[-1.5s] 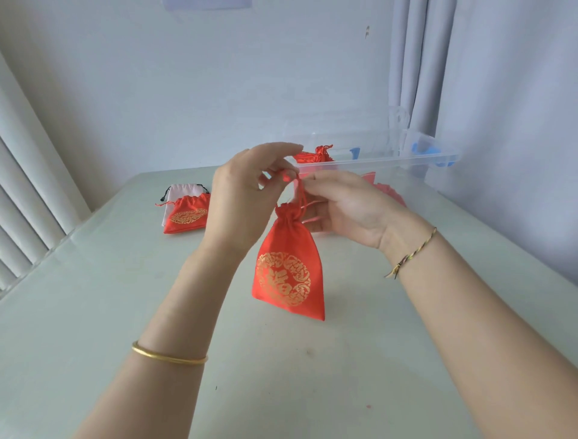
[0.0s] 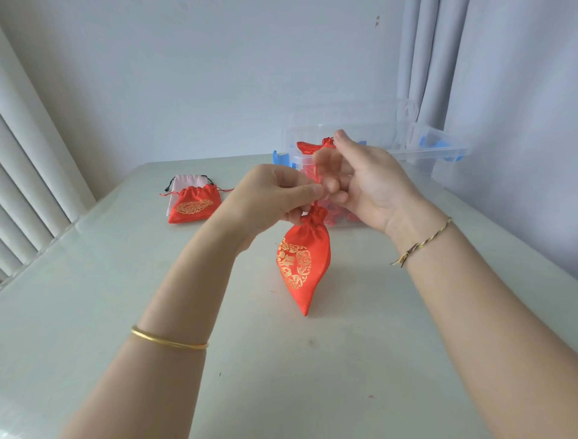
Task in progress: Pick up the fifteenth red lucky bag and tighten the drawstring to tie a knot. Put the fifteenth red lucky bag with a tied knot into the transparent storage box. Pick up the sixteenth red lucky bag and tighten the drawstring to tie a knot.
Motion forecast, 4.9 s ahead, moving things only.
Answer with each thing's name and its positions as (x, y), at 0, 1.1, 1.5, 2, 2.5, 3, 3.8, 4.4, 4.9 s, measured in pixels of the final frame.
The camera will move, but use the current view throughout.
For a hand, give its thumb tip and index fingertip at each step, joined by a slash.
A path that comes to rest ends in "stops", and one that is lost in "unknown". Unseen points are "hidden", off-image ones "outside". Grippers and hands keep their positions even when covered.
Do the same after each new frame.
red drawstring bag with gold emblem: (303, 257) (318, 237) (306, 226) (303, 233) (313, 231) (319, 237) (387, 102) (361, 159) (361, 159)
red drawstring bag with gold emblem: (194, 205) (194, 205) (194, 205) (194, 205) (194, 205) (194, 205) (194, 205) (197, 197) (237, 234)
left hand: (322, 189)/(320, 201) (295, 173)/(296, 178) (288, 177)/(290, 183) (317, 178)/(313, 174) (291, 175)/(294, 177) (292, 187)/(295, 191) (289, 141)/(292, 122) (209, 205)/(205, 197) (252, 245)/(250, 240)
right hand: (333, 130)/(316, 160) (316, 174)/(308, 168) (296, 191)/(294, 188) (308, 182)/(311, 189) (314, 183)/(316, 183) (333, 175)/(327, 171) (417, 79)/(400, 68) (313, 190)/(289, 200) (305, 224)/(285, 231)

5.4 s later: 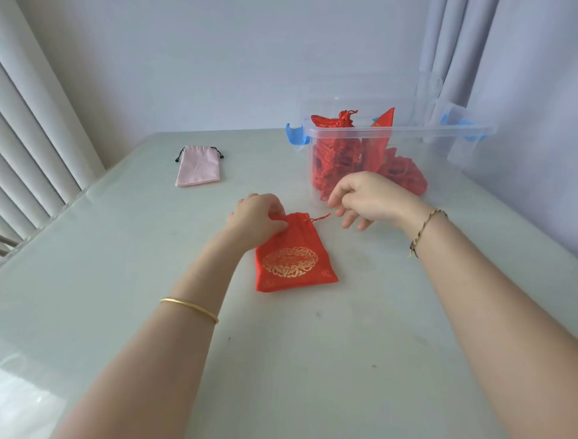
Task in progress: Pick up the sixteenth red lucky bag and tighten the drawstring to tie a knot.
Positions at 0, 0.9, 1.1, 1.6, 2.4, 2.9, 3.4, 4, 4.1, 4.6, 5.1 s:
red drawstring bag with gold emblem: (292, 256) (307, 222) (309, 218) (314, 218) (310, 183) (302, 209) (306, 223) (303, 216) (303, 211) (312, 222) (313, 234)
left hand: (286, 223)/(285, 216) (290, 183)/(302, 156) (261, 180)/(279, 170) (252, 168)/(267, 160) (241, 152)/(231, 155) (241, 98)/(246, 118) (327, 135)/(333, 143) (312, 129)/(316, 128) (310, 131)/(314, 128) (307, 147)/(347, 118) (313, 134)/(331, 120)
right hand: (355, 198)/(330, 205) (350, 163)/(339, 176) (354, 160)/(337, 163) (361, 159)/(366, 169) (387, 149)/(394, 156) (387, 114)/(392, 134) (338, 87)/(333, 128) (331, 121)/(340, 151) (322, 138)/(337, 165) (322, 152)/(308, 149) (316, 144)/(307, 154)

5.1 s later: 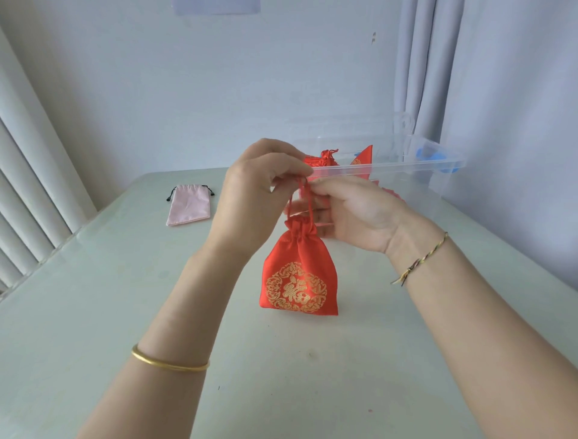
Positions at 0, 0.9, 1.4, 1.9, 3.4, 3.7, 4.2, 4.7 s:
red drawstring bag with gold emblem: (299, 273) (296, 245) (297, 266) (293, 260) (300, 245) (302, 244) (310, 249) (305, 247)
left hand: (296, 176)/(311, 164) (249, 170)/(247, 187) (314, 202)/(310, 212) (290, 187)/(294, 193) (301, 194)/(303, 189) (302, 196)/(302, 188) (294, 188)/(291, 188) (284, 195)/(289, 199)
right hand: (299, 185)/(291, 195) (325, 174)/(338, 190) (317, 151)/(324, 178) (310, 194)/(302, 188) (303, 196)/(323, 199) (300, 198)/(321, 201) (304, 197)/(308, 198) (315, 197)/(312, 185)

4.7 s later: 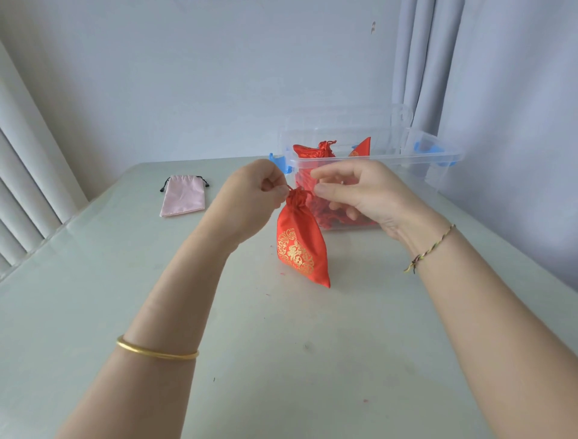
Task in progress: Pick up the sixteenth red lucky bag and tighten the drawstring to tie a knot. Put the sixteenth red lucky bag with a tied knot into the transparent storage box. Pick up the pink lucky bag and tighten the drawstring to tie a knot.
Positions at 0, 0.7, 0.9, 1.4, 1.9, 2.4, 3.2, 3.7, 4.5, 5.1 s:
red drawstring bag with gold emblem: (302, 239) (407, 80) (391, 145) (386, 182) stops
pink bag with black drawstring: (183, 196) (183, 196) (183, 196) (184, 193) (204, 203) (288, 282) (319, 274) (335, 253) (315, 271) (304, 292)
left hand: (282, 186)/(286, 190) (304, 135)/(311, 120) (278, 135)/(284, 119) (201, 212)/(199, 199) (212, 216)/(207, 219) (278, 250)/(284, 247) (299, 199)/(300, 200) (297, 205)/(290, 195) (242, 207)/(236, 215) (299, 193)/(303, 202)
right hand: (313, 189)/(309, 177) (439, 47)/(426, 31) (420, 117)/(399, 118) (298, 242)/(283, 249) (292, 245)/(281, 249) (335, 227)/(319, 229) (345, 216)/(320, 209) (346, 195)/(339, 205) (372, 205)/(371, 215) (363, 198)/(359, 204)

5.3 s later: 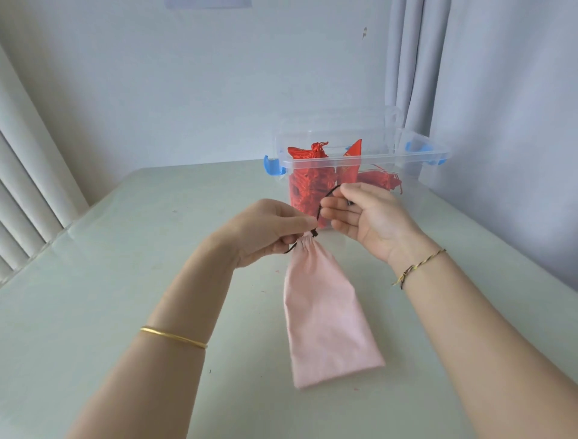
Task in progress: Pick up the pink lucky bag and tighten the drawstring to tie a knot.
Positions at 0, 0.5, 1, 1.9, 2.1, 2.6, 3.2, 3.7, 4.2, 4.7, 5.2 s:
pink bag with black drawstring: (327, 315) (346, 287) (329, 302) (323, 289) (326, 294) (326, 292) (339, 304) (292, 282) (270, 261) (264, 265) (266, 310)
left hand: (317, 226)/(312, 235) (304, 215)/(310, 226) (301, 206)/(308, 216) (288, 205)/(303, 200) (295, 209)/(309, 207) (305, 204)/(310, 202) (307, 208)/(311, 207) (307, 198)/(310, 199) (267, 179)/(272, 190) (277, 177)/(283, 187) (315, 234)/(313, 237)
right hand: (340, 186)/(336, 192) (321, 206)/(320, 198) (304, 218)/(307, 224) (299, 216)/(298, 213) (301, 216)/(293, 220) (306, 216)/(304, 212) (325, 213)/(320, 211) (329, 209)/(335, 207) (330, 208)/(333, 207) (333, 226)/(334, 226) (326, 210)/(322, 208)

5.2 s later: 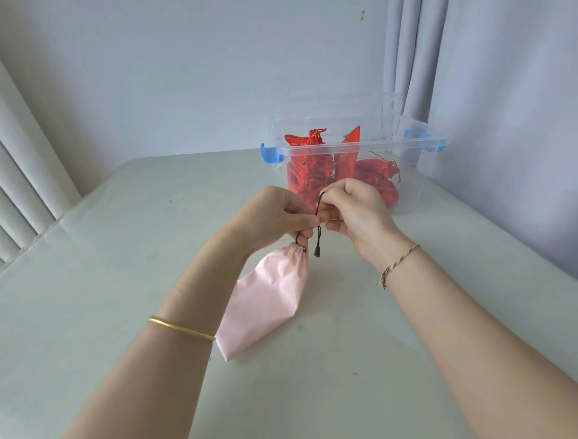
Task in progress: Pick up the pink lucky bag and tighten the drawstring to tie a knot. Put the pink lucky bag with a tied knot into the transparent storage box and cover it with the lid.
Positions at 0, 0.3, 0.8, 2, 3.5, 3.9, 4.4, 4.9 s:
pink bag with black drawstring: (265, 299) (266, 297) (273, 293) (277, 286) (272, 257) (295, 241) (388, 98) (383, 151)
left hand: (313, 223)/(311, 226) (303, 212)/(304, 222) (300, 202)/(300, 210) (296, 219)/(298, 197) (278, 192)/(283, 198) (315, 169)/(317, 173) (307, 79)/(308, 70) (307, 95)/(299, 96)
right hand: (324, 197)/(321, 196) (325, 195)/(334, 186) (311, 212)/(312, 205) (309, 215)/(307, 220) (324, 206)/(322, 209) (324, 198)/(311, 188) (406, 46)/(396, 33) (402, 107)/(391, 114)

